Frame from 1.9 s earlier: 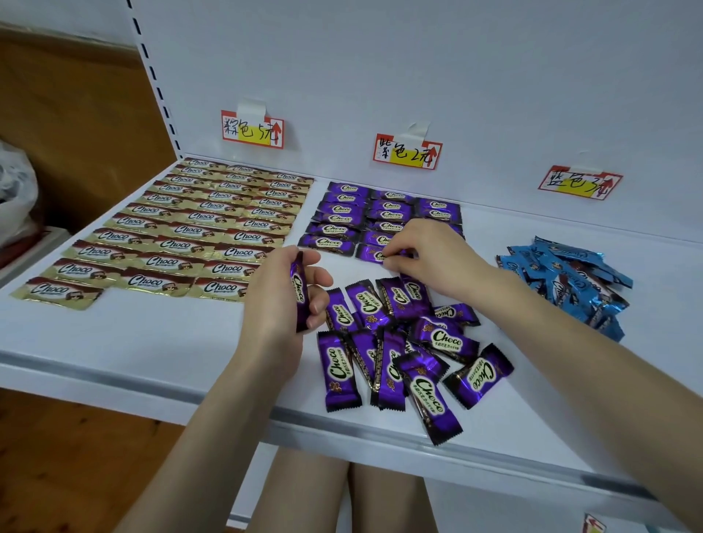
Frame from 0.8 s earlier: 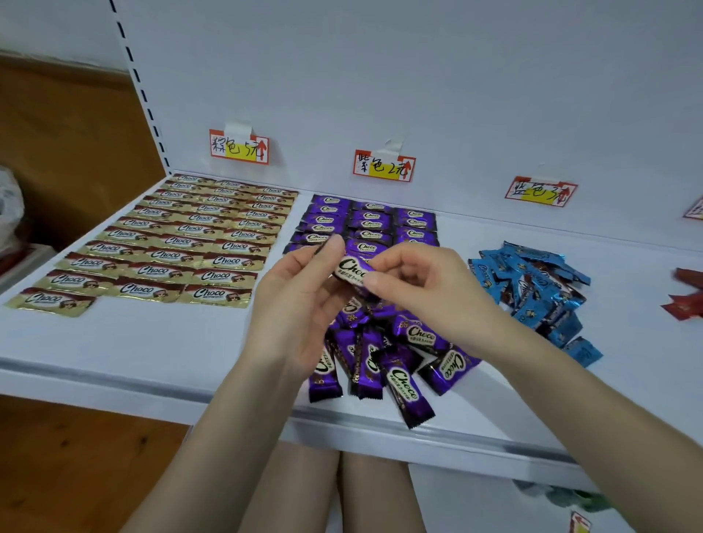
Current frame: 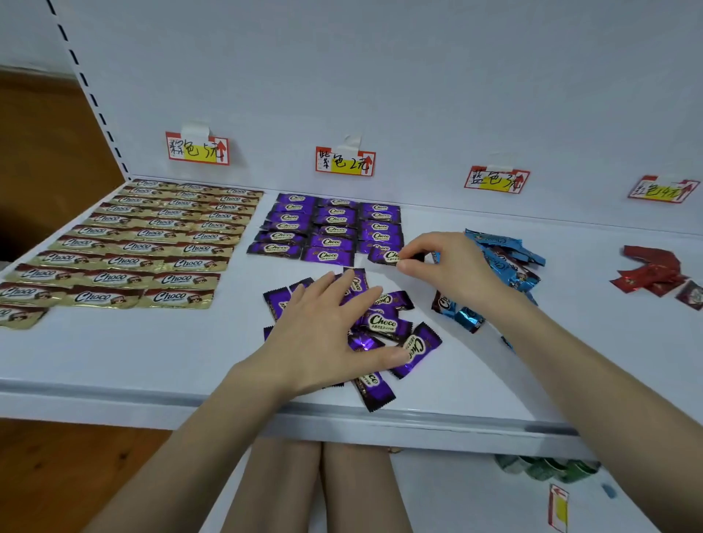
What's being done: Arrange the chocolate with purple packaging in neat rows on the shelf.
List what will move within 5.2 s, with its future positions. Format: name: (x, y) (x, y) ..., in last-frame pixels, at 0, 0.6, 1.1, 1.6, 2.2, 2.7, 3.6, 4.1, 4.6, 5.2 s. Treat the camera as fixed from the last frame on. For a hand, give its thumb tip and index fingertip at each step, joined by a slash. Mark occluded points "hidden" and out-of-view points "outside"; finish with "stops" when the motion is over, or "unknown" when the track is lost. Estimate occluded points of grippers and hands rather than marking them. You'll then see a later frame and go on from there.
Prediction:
purple Choco bar: (413, 349) (413, 349) (413, 349) (413, 349) (408, 334) (366, 296) (311, 255) (307, 253) (271, 293) (323, 263)
purple Choco bar: (382, 324) (374, 327) (374, 325) (368, 306) (335, 238) (248, 241) (243, 290) (244, 298) (118, 326) (188, 293)
bunch of purple Choco bars: (313, 308) (298, 309) (294, 310) (304, 325) (316, 319) (291, 317) (264, 348) (260, 390) (146, 398) (220, 343)
small pile of purple Choco bars: (368, 374) (368, 374) (368, 374) (368, 374) (368, 374) (367, 337) hidden hidden (286, 337) (350, 345)
left hand: (410, 354)/(387, 278) (387, 347)/(377, 299) (389, 345)/(369, 307) (379, 317)/(354, 301) (346, 244)/(323, 247) (271, 232)/(252, 244) (265, 289)/(266, 289) (261, 299)/(279, 312) (138, 325)/(155, 336) (209, 289)/(221, 300)
right hand: (397, 259)/(394, 256) (383, 264)/(382, 262) (384, 257)/(381, 256) (397, 329)/(390, 303) (397, 339)/(416, 337) (360, 296)/(381, 308) (305, 261)/(311, 272) (305, 256)/(305, 272) (266, 294)/(286, 300) (324, 265)/(333, 273)

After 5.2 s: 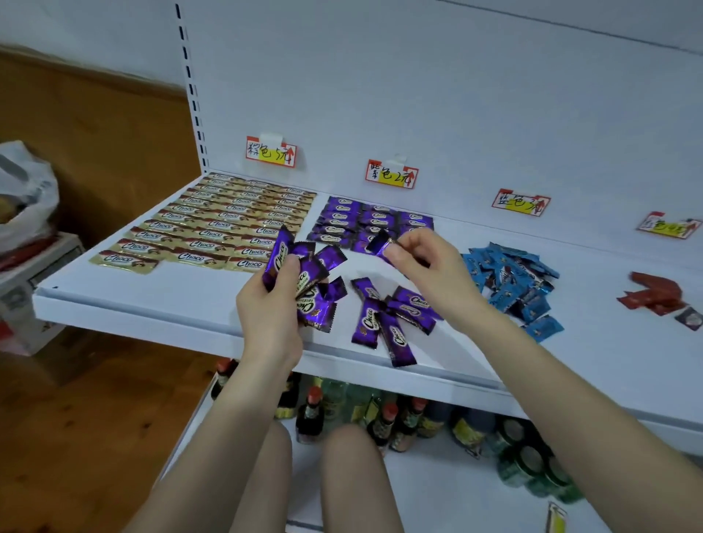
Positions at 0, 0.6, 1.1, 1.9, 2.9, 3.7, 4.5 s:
purple Choco bar: (383, 245) (371, 255) (368, 218) (324, 252) hidden (325, 239) (325, 239)
purple Choco bar: (279, 256) (286, 255) (255, 248) (237, 247) (288, 249) (376, 269) (369, 256)
bunch of purple Choco bars: (314, 288) (311, 299) (283, 287) (266, 281) (301, 287) stops
left hand: (298, 254)/(307, 263) (303, 252)/(314, 260) (272, 244)/(279, 253) (253, 243)/(257, 249) (306, 251)/(313, 254) (297, 248)/(303, 248) (299, 248)/(303, 248)
right hand: (386, 246)/(392, 252) (364, 263)/(362, 242) (360, 226)/(362, 208) (332, 250)/(326, 250) (295, 229)/(293, 224) (384, 259)/(377, 260) (369, 253)/(365, 253)

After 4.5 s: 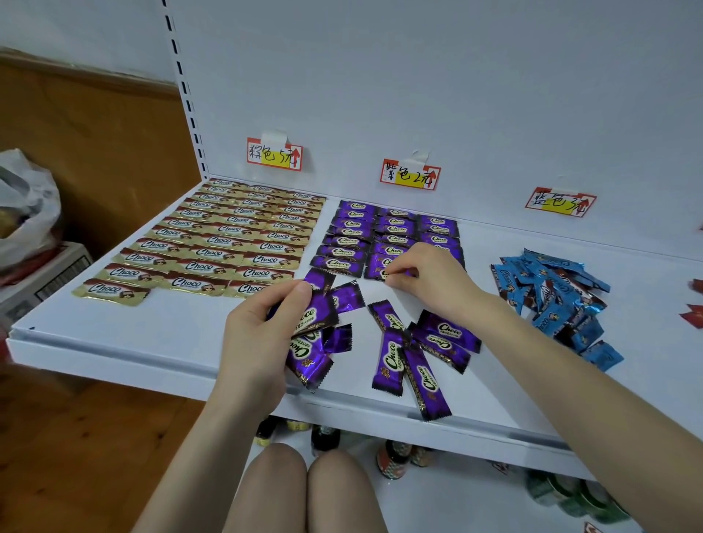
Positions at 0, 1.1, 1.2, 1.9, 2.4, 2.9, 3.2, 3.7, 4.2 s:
bunch of purple Choco bars: (315, 324) (302, 327) (302, 326) (301, 328) (301, 326) (328, 307) (349, 295) (375, 343) (394, 343)
purple Choco bar: hidden hidden hidden hidden hidden hidden (372, 338) (443, 303) (421, 292)
left hand: (306, 278)/(311, 277) (294, 279)/(297, 276) (294, 280)/(297, 276) (293, 280)/(298, 278) (292, 281)/(298, 277) (308, 266)/(311, 263) (328, 263)/(324, 258) (385, 292)/(380, 284) (397, 289)/(392, 278)
right hand: (387, 271)/(382, 270) (353, 265)/(351, 269) (351, 264)/(349, 269) (340, 262)/(339, 272) (338, 265)/(335, 279) (387, 272)/(381, 285) (363, 332)/(387, 275) (445, 291)/(450, 274) (424, 299)/(428, 305)

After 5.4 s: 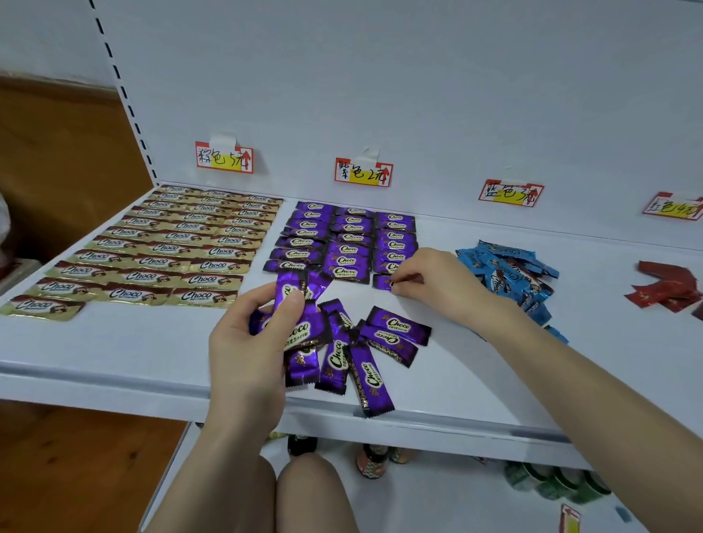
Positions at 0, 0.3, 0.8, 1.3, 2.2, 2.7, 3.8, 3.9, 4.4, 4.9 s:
bunch of purple Choco bars: (300, 329) (299, 329) (292, 333) (290, 338) (260, 374) (224, 370) (234, 365) (237, 370) (277, 354) (280, 351)
purple Choco bar: (315, 285) (314, 286) (308, 289) (312, 289) (302, 312) (282, 285) hidden hidden (285, 283) (285, 283)
purple Choco bar: (290, 291) (288, 293) (281, 295) (279, 298) (246, 321) (203, 324) (227, 314) (238, 313) (293, 259) (358, 265)
left hand: (295, 287)/(291, 279) (294, 288)/(289, 281) (288, 291)/(284, 286) (286, 295)/(283, 286) (264, 321)/(255, 311) (222, 322)/(214, 312) (233, 316)/(232, 299) (242, 318)/(239, 296) (276, 306)/(277, 298) (279, 304)/(280, 305)
right hand: (389, 281)/(387, 281) (388, 278)/(386, 277) (387, 277)/(385, 274) (378, 251)/(371, 252) (307, 314)/(295, 277) (284, 286)/(288, 275) (246, 271)/(243, 276) (238, 297)/(239, 298) (299, 260)/(302, 263) (354, 260)/(358, 229)

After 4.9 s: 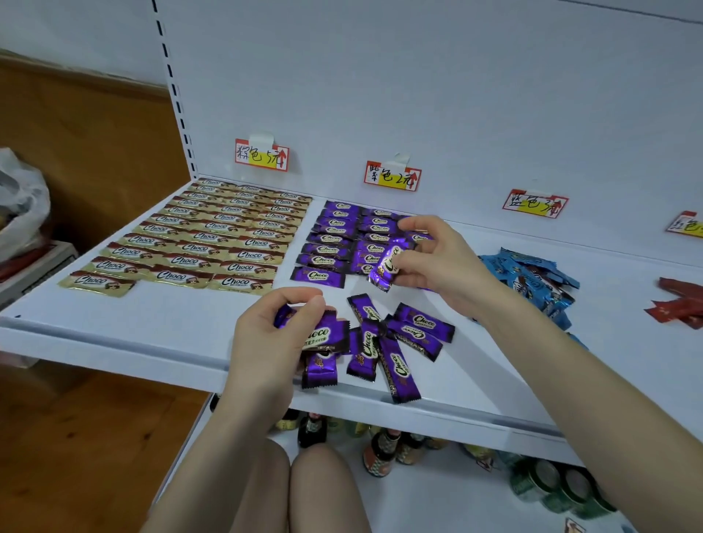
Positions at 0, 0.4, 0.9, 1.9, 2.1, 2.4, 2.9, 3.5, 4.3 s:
bunch of purple Choco bars: (319, 336) (313, 340) (311, 343) (312, 339) (315, 321) (314, 306) (332, 315) (338, 316) (339, 320)
purple Choco bar: (390, 263) (376, 284) (371, 285) stops
purple Choco bar: (316, 335) (311, 338) (309, 339) (307, 336) (310, 320) (337, 308) (437, 263) (428, 298) (423, 292)
left hand: (319, 293)/(321, 293) (314, 295)/(313, 294) (311, 298)/(311, 295) (309, 292)/(311, 292) (304, 276)/(301, 268) (320, 266)/(311, 249) (322, 291)/(320, 276) (321, 292)/(319, 280) (323, 296)/(320, 286)
right hand: (387, 257)/(392, 229) (377, 279)/(388, 272) (372, 285)/(366, 282) (370, 281)/(364, 278) (351, 260)/(352, 261) (337, 299)/(344, 264) (442, 262)/(450, 254) (428, 295)/(426, 294) (423, 287)/(422, 284)

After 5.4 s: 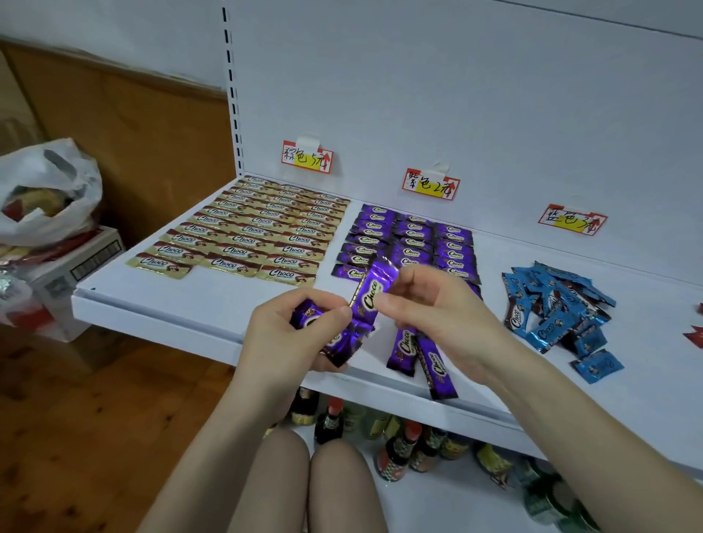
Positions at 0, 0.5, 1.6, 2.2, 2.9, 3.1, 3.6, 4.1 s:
bunch of purple Choco bars: (328, 329) (283, 326) (289, 325) (319, 320) (369, 315) (412, 301) hidden hidden
purple Choco bar: (372, 293) (351, 293) stops
purple Choco bar: hidden (295, 314) (305, 308) (366, 304) (448, 274) (460, 277) (481, 275) (473, 285)
small pile of purple Choco bars: (423, 354) (423, 354) (423, 354) (423, 354) (423, 354) (423, 354) (452, 343) (448, 359)
left hand: (351, 308)/(351, 308) (294, 307)/(291, 299) (302, 306)/(298, 300) (334, 292)/(336, 291) (382, 309)/(385, 289) (409, 297)/(414, 284) (492, 363)/(471, 316) (491, 392)/(468, 336)
right hand: (367, 300)/(374, 281) (353, 299)/(354, 291) (352, 286)/(351, 287) (368, 308)/(364, 287) (448, 278)/(446, 272) (459, 280)/(461, 277) (482, 279)/(482, 269) (475, 290)/(474, 282)

